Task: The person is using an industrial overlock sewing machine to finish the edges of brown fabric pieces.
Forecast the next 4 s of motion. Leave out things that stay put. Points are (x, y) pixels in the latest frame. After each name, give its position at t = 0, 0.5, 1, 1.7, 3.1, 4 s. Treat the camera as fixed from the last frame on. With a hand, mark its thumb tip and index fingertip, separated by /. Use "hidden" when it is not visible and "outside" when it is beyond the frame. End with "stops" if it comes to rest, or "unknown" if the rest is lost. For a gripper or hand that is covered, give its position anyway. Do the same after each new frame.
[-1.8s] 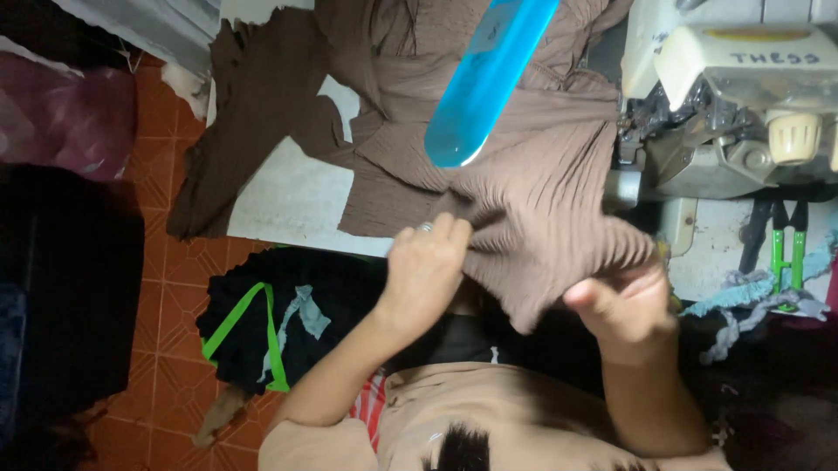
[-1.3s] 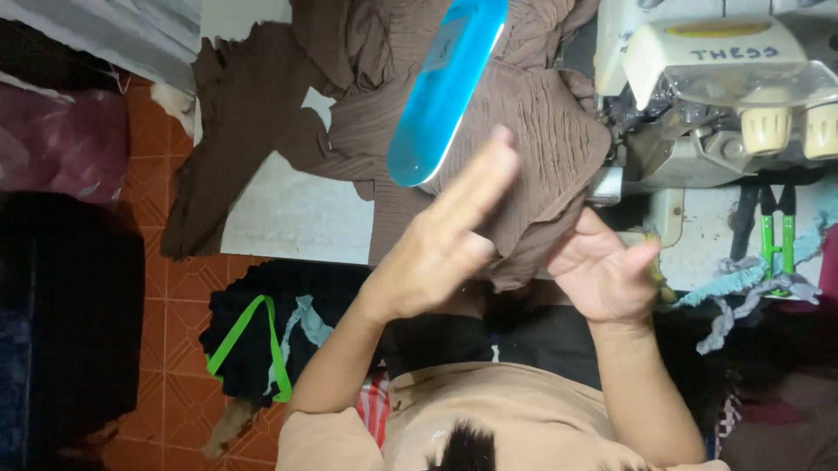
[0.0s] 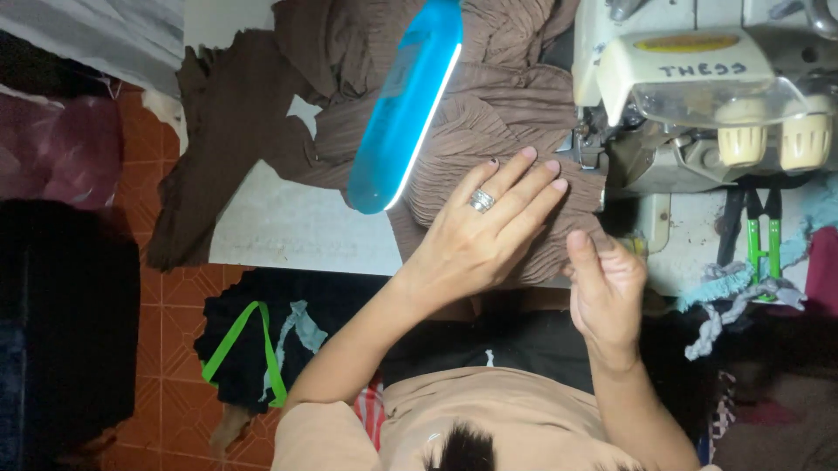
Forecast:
brown pleated garment: (484, 164) (468, 161) (491, 172) (491, 183) (460, 145) (463, 161)
small brown ribbed fabric piece: hidden hidden hidden (222, 85) (561, 212) (586, 191)
left hand: (537, 222)/(562, 187) (525, 228)/(542, 192) (276, 85)/(234, 75) (226, 75)/(220, 73) (556, 168)/(555, 157) (573, 195)/(584, 180)
right hand: (576, 235)/(565, 219) (586, 225)/(580, 215) (572, 225)/(583, 222) (573, 226)/(576, 236) (570, 233)/(555, 238) (610, 211)/(583, 244)

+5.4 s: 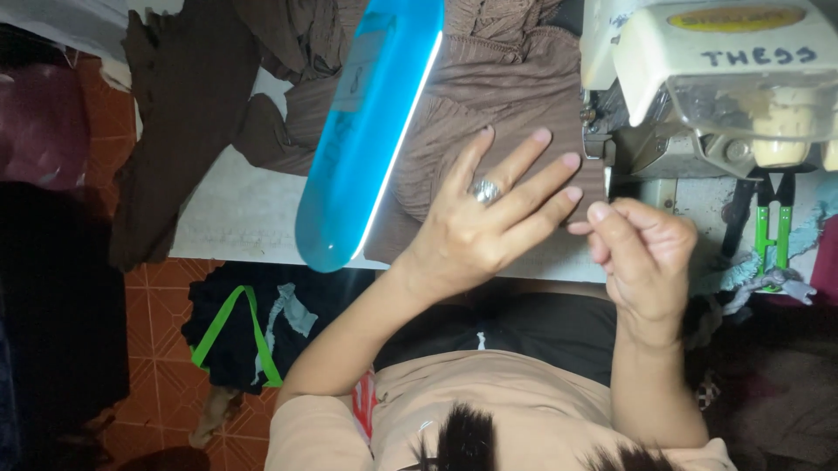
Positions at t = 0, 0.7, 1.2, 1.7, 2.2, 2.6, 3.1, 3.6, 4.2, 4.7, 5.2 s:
brown pleated garment: (458, 131) (389, 128) (487, 76) (567, 28) (471, 67) stops
brown pleated garment: hidden hidden hidden hidden (760, 466) (760, 466) (760, 466) (760, 466) (760, 466) outside (442, 397)
small brown ribbed fabric piece: (550, 164) (525, 108) hidden hidden hidden hidden hidden hidden hidden hidden hidden
dark brown fabric panel: hidden hidden hidden hidden (831, 420) (818, 429) (831, 456) outside (819, 442) stops
left hand: (555, 205)/(571, 194) (534, 180)/(472, 138) (279, 94)/(277, 80) outside unknown
right hand: (599, 205)/(584, 236) (611, 215)/(578, 246) (537, 234)/(533, 249) (544, 254)/(542, 269) (772, 431)/(770, 424) (742, 451)/(768, 456) (739, 453)/(740, 445) outside (689, 448)/(686, 436) outside (542, 388)/(542, 368)

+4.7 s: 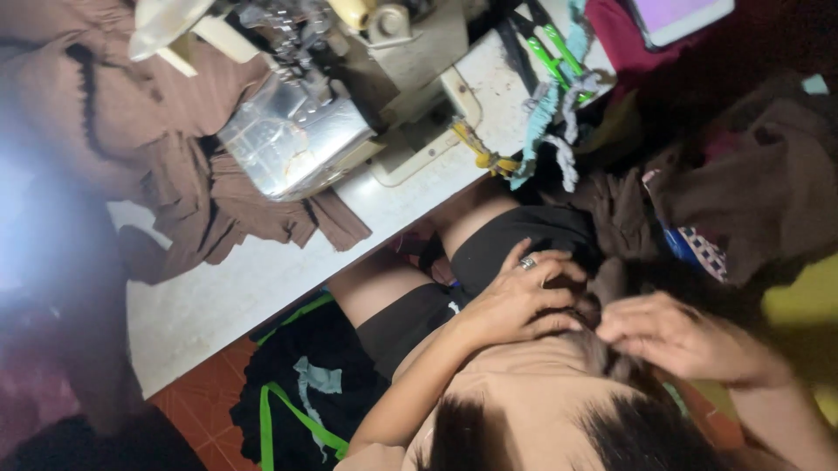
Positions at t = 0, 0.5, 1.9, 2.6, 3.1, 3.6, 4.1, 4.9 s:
brown pleated garment: (605, 314) (278, 361) (244, 185) (255, 208) (261, 182) (273, 179) (269, 182) (140, 158)
small brown ribbed fabric piece: hidden hidden hidden hidden hidden hidden outside (318, 157)
left hand: (572, 325)/(575, 309) (180, 319)/(197, 317) (231, 112)/(225, 132) (217, 133)/(173, 113) (57, 220)/(13, 241) unknown
right hand: (605, 339)/(589, 337) (438, 304)/(432, 288) (377, 181)/(360, 163) (382, 169)/(374, 158) (375, 157)/(373, 151) (390, 145)/(406, 166) (393, 155)/(390, 143) (388, 157)/(375, 157)

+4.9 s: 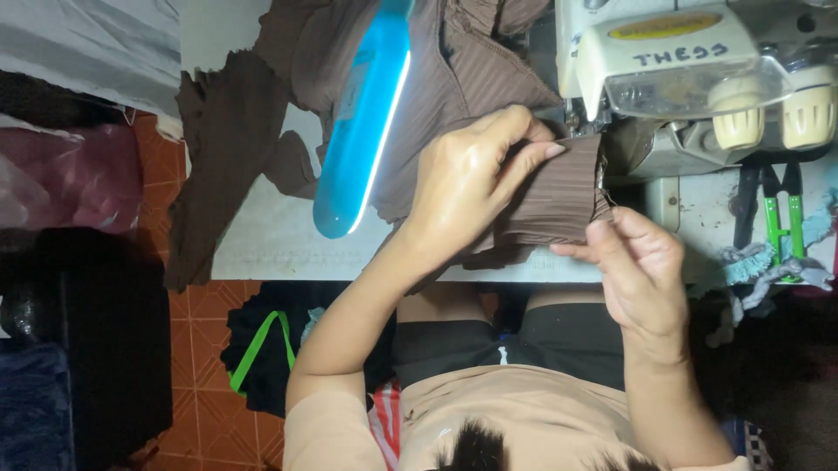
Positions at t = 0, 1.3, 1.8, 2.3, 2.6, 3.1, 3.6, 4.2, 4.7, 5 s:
brown pleated garment: (439, 124) (439, 143) (427, 154) (430, 159) (442, 134) (380, 165) (469, 196) (448, 214) (474, 177) (464, 164)
small brown ribbed fabric piece: (557, 196) (535, 162) (549, 189) (545, 190) (532, 160) hidden hidden hidden hidden hidden
left hand: (554, 145)/(533, 151) (550, 224)/(580, 190) (560, 239)/(578, 224) (569, 254)/(572, 227) (530, 202)/(550, 186) (538, 209)/(546, 175) (241, 191)/(220, 154) (453, 260)/(450, 320) (528, 340)/(538, 233) (503, 288)/(467, 270)
right hand: (600, 225)/(584, 216) (595, 217)/(583, 222) (579, 247)/(583, 221) (594, 232)/(592, 237) (584, 195)/(588, 218) (580, 209)/(561, 247) (492, 281)/(497, 250) (559, 256)/(470, 228) (525, 264)/(521, 208) (503, 288)/(509, 289)

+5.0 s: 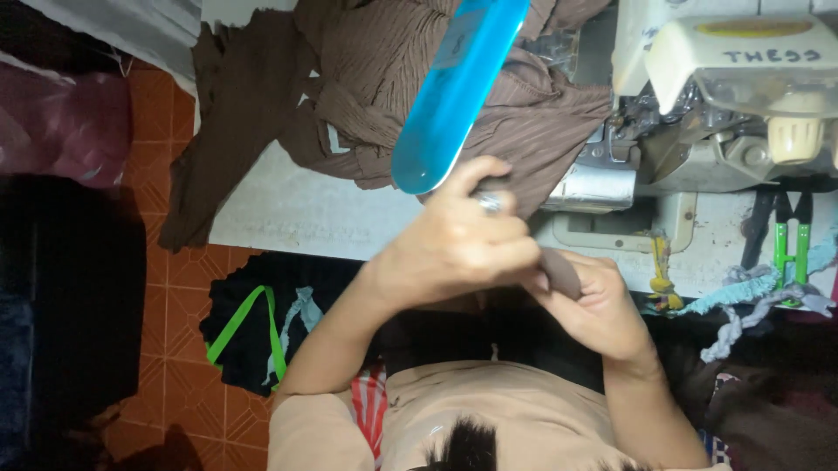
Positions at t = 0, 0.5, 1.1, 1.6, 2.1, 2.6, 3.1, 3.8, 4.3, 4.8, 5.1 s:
brown pleated garment: (511, 150) (499, 154) (477, 180) (505, 140) (516, 144) (497, 184) (506, 180) (518, 184) (504, 173) (498, 140) (487, 139)
small brown ribbed fabric piece: hidden hidden hidden hidden hidden hidden hidden (346, 110) (591, 209) (615, 275) (601, 201)
left hand: (549, 276)/(508, 256) (429, 210)/(445, 201) (336, 58)/(333, 55) (565, 209)/(598, 164) (576, 194)/(598, 154) (262, 71)/(241, 57) unknown
right hand: (524, 282)/(531, 283) (473, 249)/(489, 233) (535, 247)/(543, 235) (599, 224)/(663, 179) (627, 230)/(649, 201) (617, 215)/(622, 199) (618, 220)/(639, 198) (630, 221)/(673, 204) (679, 216)/(654, 248) (723, 218)/(623, 182) (616, 212)/(614, 189)

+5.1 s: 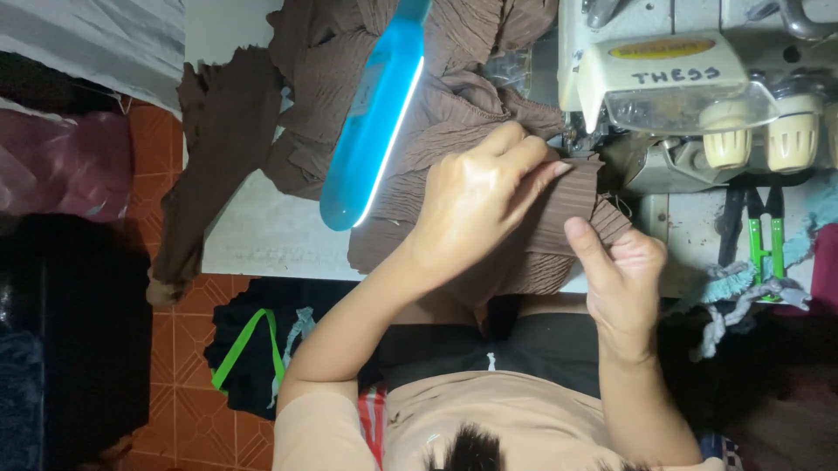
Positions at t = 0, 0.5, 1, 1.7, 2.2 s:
small brown ribbed fabric piece: (557, 216) (552, 221) (556, 203) (542, 201) (541, 196)
left hand: (562, 166)/(528, 174) (549, 185)/(534, 179) (551, 160)/(543, 158) (528, 244)/(557, 227) (557, 272)/(565, 242)
right hand: (576, 224)/(574, 201) (562, 252)/(565, 228) (595, 219)/(593, 200) (587, 255)/(585, 251) (603, 255)/(589, 248)

